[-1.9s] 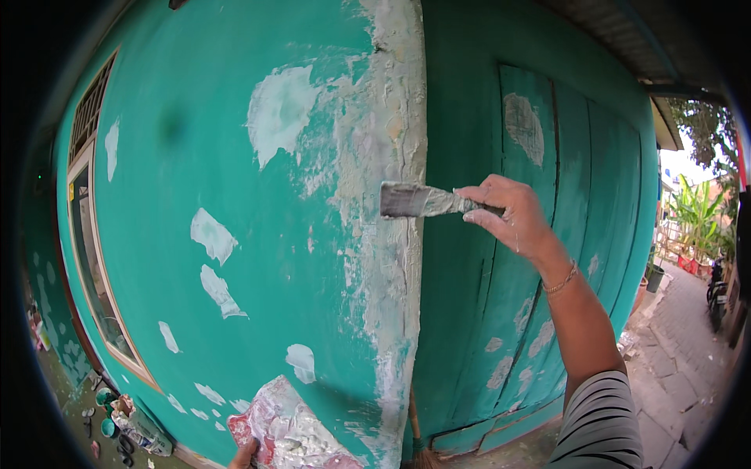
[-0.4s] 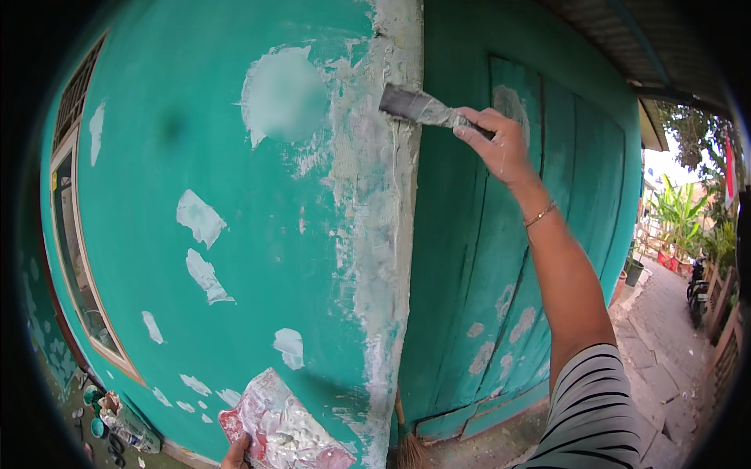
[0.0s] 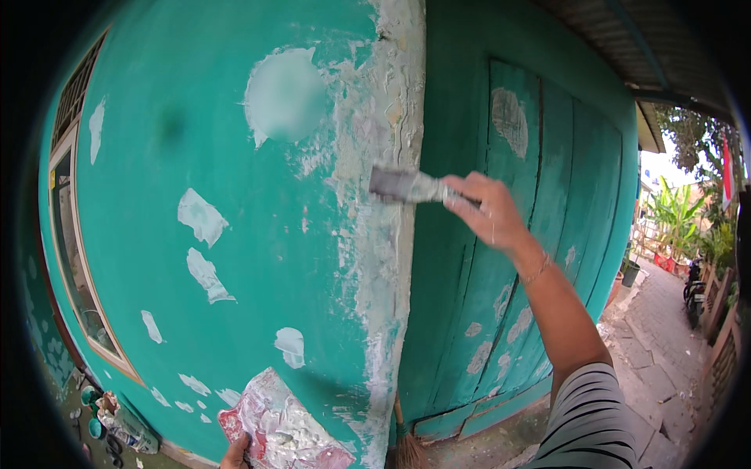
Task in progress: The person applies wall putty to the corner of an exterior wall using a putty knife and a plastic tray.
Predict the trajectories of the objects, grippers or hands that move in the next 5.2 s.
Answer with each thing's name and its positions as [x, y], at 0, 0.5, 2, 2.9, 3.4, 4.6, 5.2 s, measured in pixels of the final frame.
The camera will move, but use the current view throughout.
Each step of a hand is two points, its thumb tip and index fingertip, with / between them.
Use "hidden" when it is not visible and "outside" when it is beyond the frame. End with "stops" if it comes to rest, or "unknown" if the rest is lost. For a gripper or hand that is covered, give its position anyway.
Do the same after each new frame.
metal putty knife with dark handle: [424, 189] [417, 172] [413, 302] [441, 418] [399, 468] [381, 464] [403, 455]
putty-smeared red plastic tray: [283, 430] [286, 431] [280, 425] [307, 438] [329, 446] [307, 434] [320, 434]
left hand: [246, 436]/[257, 425] [246, 435]/[259, 426] [240, 414]/[255, 405] [275, 419]/[289, 415] [306, 428]/[320, 424] [279, 426]/[293, 417] [281, 420]/[298, 413]
right hand: [450, 202]/[443, 186] [446, 186]/[443, 167] [413, 354]/[423, 317] [462, 454]/[462, 428] outside/[429, 458] outside/[402, 465] outside/[425, 451]

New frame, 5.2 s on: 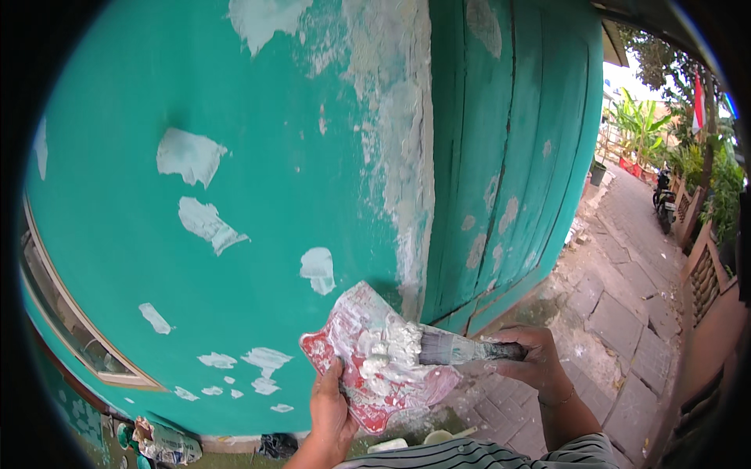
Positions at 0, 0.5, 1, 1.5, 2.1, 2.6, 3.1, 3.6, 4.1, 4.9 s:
metal putty knife with dark handle: [469, 349] [474, 197] [445, 150] [471, 139] [455, 141] [471, 133] [467, 178] [437, 144] [444, 147] [469, 121]
putty-smeared red plastic tray: [378, 358] [354, 352] [350, 349] [361, 342] [366, 346] [369, 350] [370, 349] [369, 352] [379, 352] [372, 361]
left hand: [336, 360]/[346, 345] [317, 364]/[322, 349] [318, 372]/[323, 361] [329, 363]/[330, 353] [337, 368]/[337, 356] [336, 373]/[336, 358] [334, 370]/[337, 357] [336, 381]/[336, 364] [343, 382]/[340, 363] [331, 392]/[329, 372]
right hand: [491, 367]/[489, 339] [509, 211]/[494, 202] [471, 147]/[461, 154] [500, 134]/[493, 142] [488, 160]/[486, 137] [502, 151]/[499, 129] [493, 177]/[486, 163] [469, 151]/[458, 134] [488, 164]/[469, 141] [493, 146]/[491, 119]

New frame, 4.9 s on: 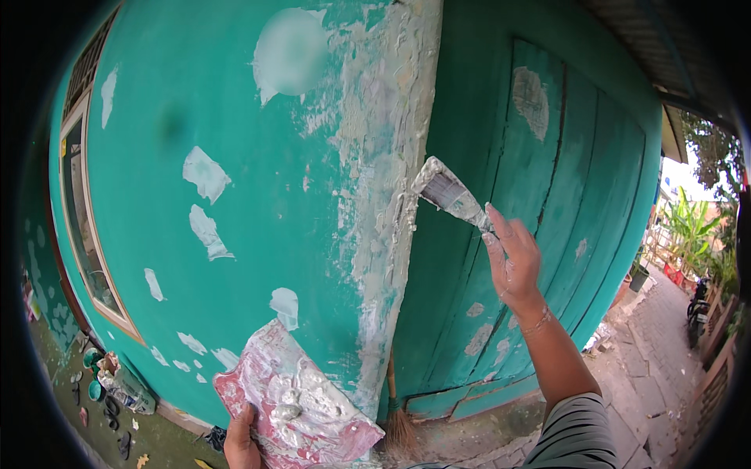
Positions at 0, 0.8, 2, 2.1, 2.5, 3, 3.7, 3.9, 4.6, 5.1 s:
metal putty knife with dark handle: [465, 206] [475, 205] [474, 197] [485, 184] [446, 171] [433, 177] [443, 177] [437, 171] [454, 156] [505, 151]
putty-smeared red plastic tray: [295, 402] [292, 394] [290, 393] [290, 393] [294, 393] [298, 388] [300, 379] [297, 377] [297, 372] [289, 378]
left hand: [244, 407]/[256, 393] [243, 402]/[256, 388] [241, 400]/[256, 385] [244, 401]/[258, 385] [248, 398]/[263, 384] [258, 392]/[272, 384] [254, 384]/[268, 369] [253, 381]/[267, 369] [256, 375]/[270, 369] [245, 385]/[261, 376]
right hand: [488, 238]/[488, 208] [494, 239]/[496, 208] [497, 220]/[484, 218] [506, 219]/[498, 195] [477, 197]/[469, 164] [452, 189]/[463, 170] [464, 191]/[474, 172] [460, 187]/[468, 170] [463, 172]/[467, 162] [512, 181]/[514, 158]

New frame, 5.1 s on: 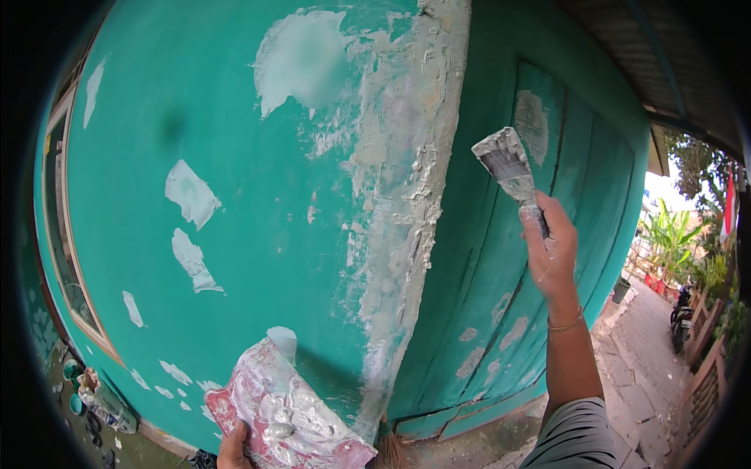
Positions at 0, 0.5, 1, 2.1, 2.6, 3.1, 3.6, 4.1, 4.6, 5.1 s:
metal putty knife with dark handle: [519, 183] [444, 196] [478, 222] [446, 203] [484, 163] [459, 224] [433, 175] [477, 208] [441, 280] [465, 164]
putty-smeared red plastic tray: [285, 415] [284, 424] [294, 423] [275, 431] [282, 437] [270, 443] [270, 441] [270, 440] [267, 444] [266, 446]
left hand: [240, 425]/[255, 413] [241, 435]/[253, 424] [253, 433]/[263, 423] [235, 445]/[246, 432] [236, 449]/[246, 431] [234, 456]/[243, 442] [231, 458]/[238, 440] [228, 458]/[234, 440] [227, 460]/[236, 442] [224, 464]/[231, 447]
right hand: [524, 213]/[527, 190] [466, 217]/[454, 187] [483, 246]/[490, 216] [493, 219]/[471, 197] [494, 199]/[488, 165] [482, 243]/[470, 218] [457, 193]/[456, 168] [479, 240]/[483, 217] [467, 291]/[455, 283] [482, 181]/[474, 191]

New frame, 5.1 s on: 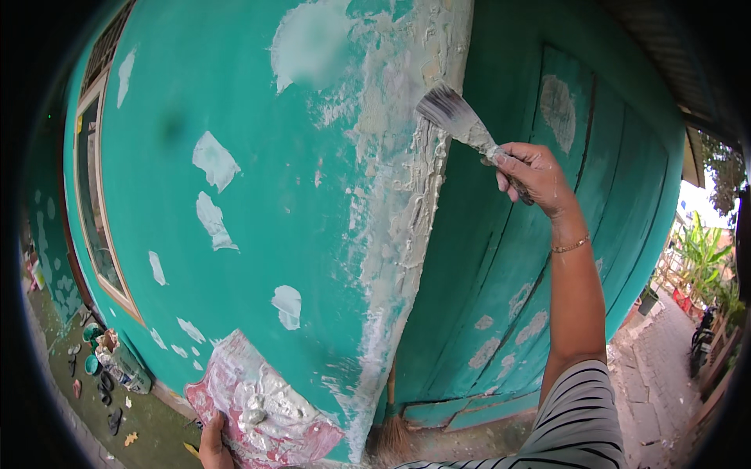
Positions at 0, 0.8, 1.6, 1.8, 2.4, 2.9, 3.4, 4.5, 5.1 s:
metal putty knife with dark handle: [479, 138] [497, 138] [488, 195] [467, 200] [497, 323] [468, 252] [456, 236] [444, 223] [417, 314]
putty-smeared red plastic tray: [258, 403] [255, 404] [241, 405] [240, 406] [227, 389] [210, 381] [229, 388] [252, 397] [243, 396]
left hand: [213, 413]/[225, 399] [213, 413]/[224, 398] [197, 408]/[212, 394] [196, 404]/[209, 392] [188, 380]/[205, 373] [175, 373]/[192, 371] [193, 386]/[206, 383] [213, 398]/[225, 386] [204, 398]/[217, 388]
right hand: [495, 156]/[488, 166] [519, 156]/[511, 169] [488, 237]/[496, 217] [470, 239]/[477, 223] [489, 361]/[496, 347] [478, 279]/[488, 244] [474, 248]/[473, 236] [463, 244]/[467, 244] [441, 328]/[442, 318]

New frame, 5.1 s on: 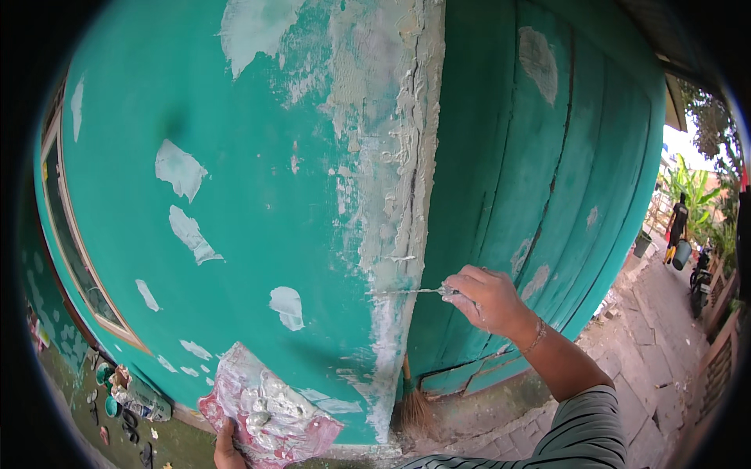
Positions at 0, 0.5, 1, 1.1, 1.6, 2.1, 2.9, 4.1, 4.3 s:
metal putty knife with dark handle: [424, 291] [481, 101] [438, 240] [446, 240] [413, 237] [466, 273] [461, 174] [445, 231] [498, 236]
putty-smeared red plastic tray: [263, 409] [261, 410] [260, 412] [262, 413] [257, 422] [269, 419] [267, 430] [265, 425] [274, 430]
left hand: [226, 421]/[235, 407] [227, 423]/[237, 407] [225, 425]/[233, 413] [227, 425]/[236, 412] [224, 439]/[227, 421] [233, 431]/[239, 413] [232, 445]/[238, 427] [230, 442]/[236, 421] [239, 444]/[246, 425]
right hand: [450, 302]/[450, 291] [498, 141]/[498, 130] [463, 259]/[457, 247] [465, 256]/[456, 250] [427, 243]/[426, 247] [477, 280]/[474, 284] [482, 194]/[496, 180] [451, 238]/[440, 252] [494, 268]/[484, 257]

